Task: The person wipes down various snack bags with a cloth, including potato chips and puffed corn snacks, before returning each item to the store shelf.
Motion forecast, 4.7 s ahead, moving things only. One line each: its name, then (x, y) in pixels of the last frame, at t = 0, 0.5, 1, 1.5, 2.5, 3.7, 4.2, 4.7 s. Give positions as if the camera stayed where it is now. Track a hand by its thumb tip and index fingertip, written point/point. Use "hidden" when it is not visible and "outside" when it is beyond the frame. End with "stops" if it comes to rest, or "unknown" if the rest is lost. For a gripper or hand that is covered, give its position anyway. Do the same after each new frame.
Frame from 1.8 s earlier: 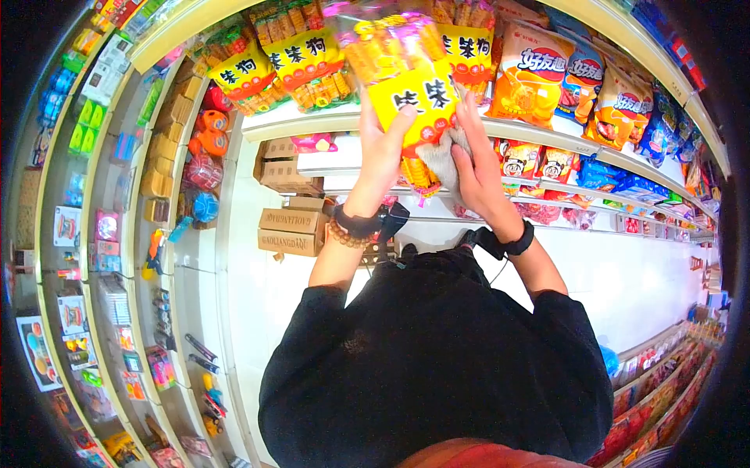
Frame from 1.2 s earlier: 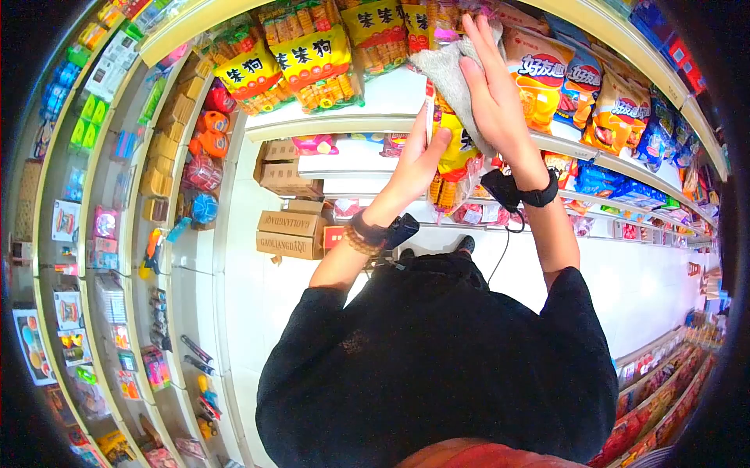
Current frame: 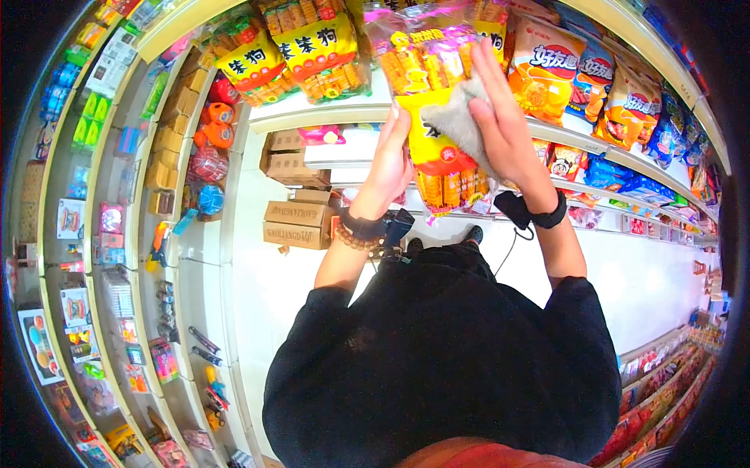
gray cleaning cloth: (462, 119) (478, 91) (473, 160) (466, 154) (450, 87) (467, 111) (457, 111) (459, 114)
yellow snack bag with pink top: (436, 115) (437, 111) (415, 90) (421, 104) (409, 54) (395, 34) (394, 26) (391, 31)
left hand: (403, 107)/(417, 88) (407, 113)/(424, 92) (366, 87)/(397, 72) (374, 100)/(405, 88) (401, 57)/(363, 33) (366, 18)/(344, 2) (376, 25)/(350, 3) (375, 32)/(358, 15)
right hand: (476, 99)/(474, 50) (482, 65)/(499, 32) (468, 159)/(465, 115) (460, 147)/(462, 112) (470, 76)/(472, 50) (482, 89)/(498, 69) (470, 89)/(489, 66) (473, 94)/(493, 68)

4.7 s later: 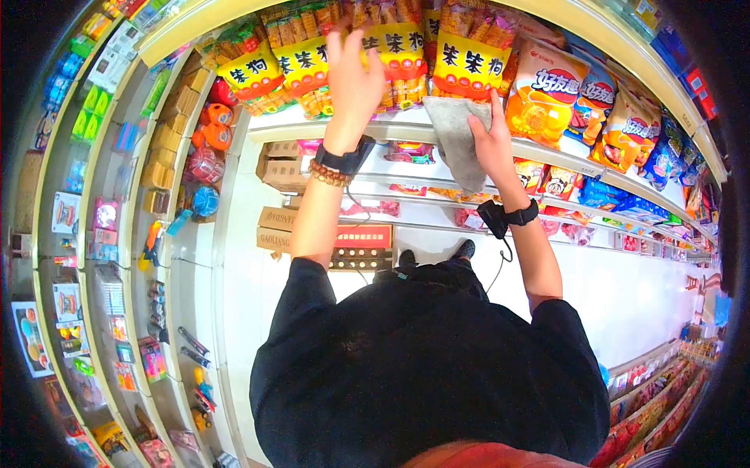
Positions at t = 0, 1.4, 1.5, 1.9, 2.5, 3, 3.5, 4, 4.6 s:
gray cleaning cloth: (458, 136) (506, 109) (520, 112) (493, 169) (481, 127) (472, 128) (459, 184) (462, 189) (476, 123)
yellow snack bag with green top: (302, 61) (385, 124) (395, 126) (451, 122) (450, 123) (444, 117) (453, 116) (463, 125) (447, 107)
left hand: (379, 51)/(363, 32) (378, 153)/(362, 127) (387, 158)/(373, 132) (439, 162)/(405, 125) (463, 184)/(432, 120) (459, 181)/(430, 124) (442, 151)/(420, 111) (454, 167)/(431, 119) (458, 172)/(435, 123)
right hand: (473, 117)/(495, 91) (533, 98)/(517, 81) (546, 108)/(530, 89) (486, 139)/(490, 102) (503, 109)/(515, 83) (493, 113)/(495, 85) (457, 186)/(464, 154) (464, 175)/(478, 142) (494, 116)/(497, 95)

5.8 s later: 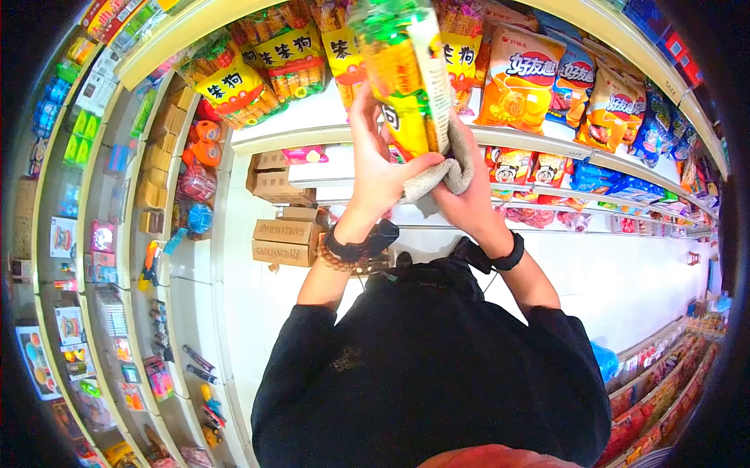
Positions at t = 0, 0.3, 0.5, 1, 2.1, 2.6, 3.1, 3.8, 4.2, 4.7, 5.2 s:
gray cleaning cloth: (448, 170) (436, 177) (430, 183) (428, 202) (448, 135) (451, 138) (430, 187) (443, 106) (421, 170) (426, 192) (454, 104)
yellow snack bag with green top: (404, 84) (393, 102) (404, 111) (410, 125) (409, 118) (410, 118) (400, 108) (425, 180) (401, 92) (409, 101) (423, 181)
left hand: (444, 158)/(370, 82) (423, 164)/(380, 103) (417, 176)/(388, 113) (404, 205)/(395, 135) (425, 156)/(411, 119) (389, 121)/(399, 103) (342, 108)/(371, 95) (408, 140)/(410, 115) (356, 113)/(390, 103) (361, 109)/(391, 100) (402, 145)/(413, 130)
right hand: (423, 175)/(449, 113) (418, 185)/(448, 112) (413, 196)/(451, 104) (426, 193)/(456, 101) (461, 106)/(459, 85) (457, 115)/(456, 94) (435, 167)/(450, 119) (466, 74)/(469, 57) (425, 159)/(447, 108) (432, 181)/(460, 118) (478, 66)/(493, 38)

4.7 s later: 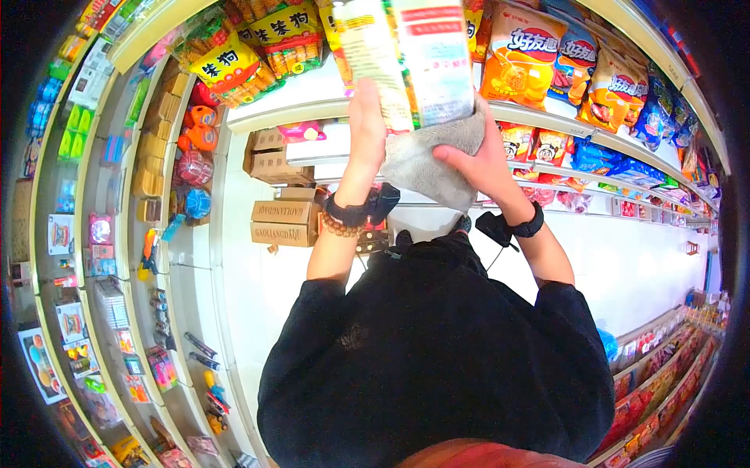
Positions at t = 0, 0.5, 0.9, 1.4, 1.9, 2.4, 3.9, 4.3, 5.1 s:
gray cleaning cloth: (429, 161) (457, 72) (409, 127) (414, 148) (421, 106) (412, 118) (584, 150) (653, 151) (641, 137)
yellow snack bag with green top: (410, 70) (426, 151) (387, 55) (356, 68) (382, 63) (381, 59) (276, 44) (287, 37) (271, 44)
left hand: (362, 78)/(391, 71) (404, 113)/(414, 99) (351, 89)/(379, 77) (305, 85)/(330, 62) (358, 101)/(390, 95) (343, 93)/(379, 87) (265, 46)/(220, 59) (299, 40)/(241, 54) (306, 52)/(269, 65)
right hand: (435, 150)/(463, 88) (482, 34)/(496, 10) (414, 110)/(428, 69) (420, 139)/(429, 91) (436, 67)/(439, 45) (418, 95)/(420, 76) (604, 294)/(610, 157) (671, 238)/(664, 151) (659, 142)/(642, 123)

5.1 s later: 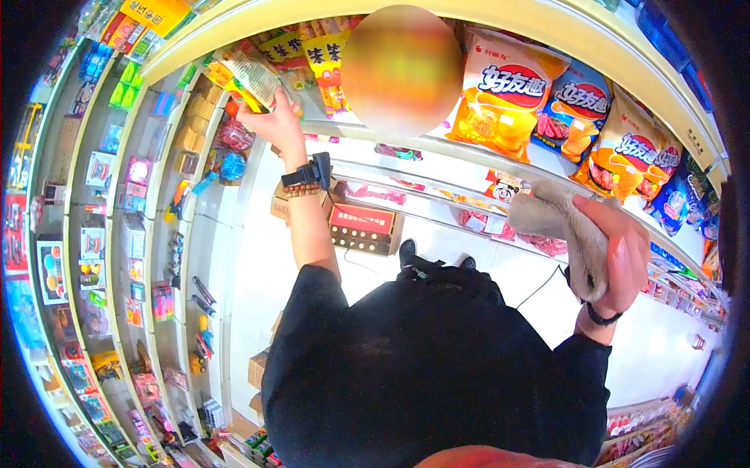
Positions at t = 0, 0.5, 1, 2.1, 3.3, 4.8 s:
gray cleaning cloth: (565, 232) (434, 194) (342, 183) (606, 265) (682, 245) (678, 247)
yellow snack bag with green top: (252, 80) (268, 69) (259, 69) (309, 69) stops
cream and orange potato chip bag: (621, 152) (621, 152) (621, 152) (621, 152) (647, 217) (637, 230)
left hand: (283, 85)/(253, 95) (301, 91)/(263, 79) (289, 81)/(247, 77) (591, 195)/(591, 170) (643, 235)/(644, 204) (641, 252)/(638, 218)
right hand: (592, 247)/(585, 211) (460, 197)/(458, 154) (371, 188)/(340, 137) (615, 272)/(634, 250) (692, 231)/(706, 218) (668, 263)/(689, 237)

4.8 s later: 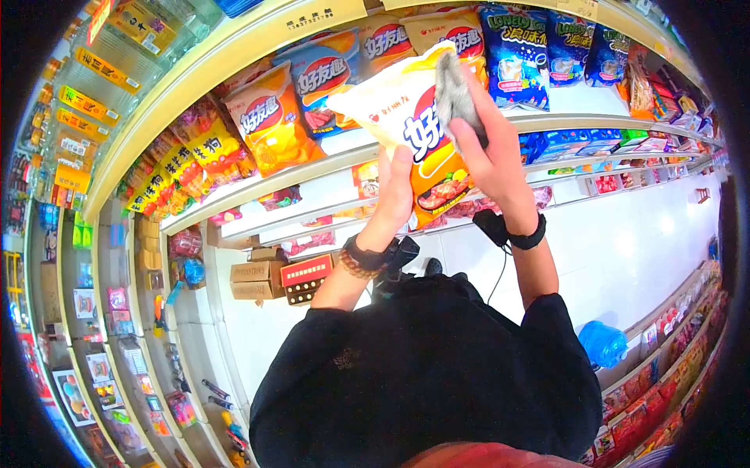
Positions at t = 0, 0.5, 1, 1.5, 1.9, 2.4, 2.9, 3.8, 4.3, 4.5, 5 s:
gray cleaning cloth: (455, 99) (505, 120) (514, 137) (501, 163) (486, 148) (462, 178) (465, 171) (470, 160) (446, 169) (447, 177) (447, 140)
cream and orange potato chip bag: (412, 131) (397, 117) (423, 158) (418, 158) (407, 142) (390, 126) (423, 183) (412, 157) (387, 124) (389, 124) (400, 138)
left hand: (402, 146)/(410, 121) (386, 136)/(382, 111) (379, 180)/(392, 136) (358, 167)/(388, 144) (380, 149)/(381, 129) (363, 128)/(368, 112) (361, 164)/(394, 152) (400, 159)/(399, 142) (364, 125)/(368, 114) (372, 127)/(374, 115) (396, 141)/(395, 129)
right hand: (457, 126)/(465, 77) (530, 106)/(522, 86) (519, 113)/(499, 106) (490, 113)/(467, 106) (482, 128)/(471, 110) (454, 167)/(448, 138) (477, 147)/(466, 136) (480, 125)/(463, 118) (441, 161)/(442, 129) (443, 165)/(444, 137) (454, 123)/(447, 109)

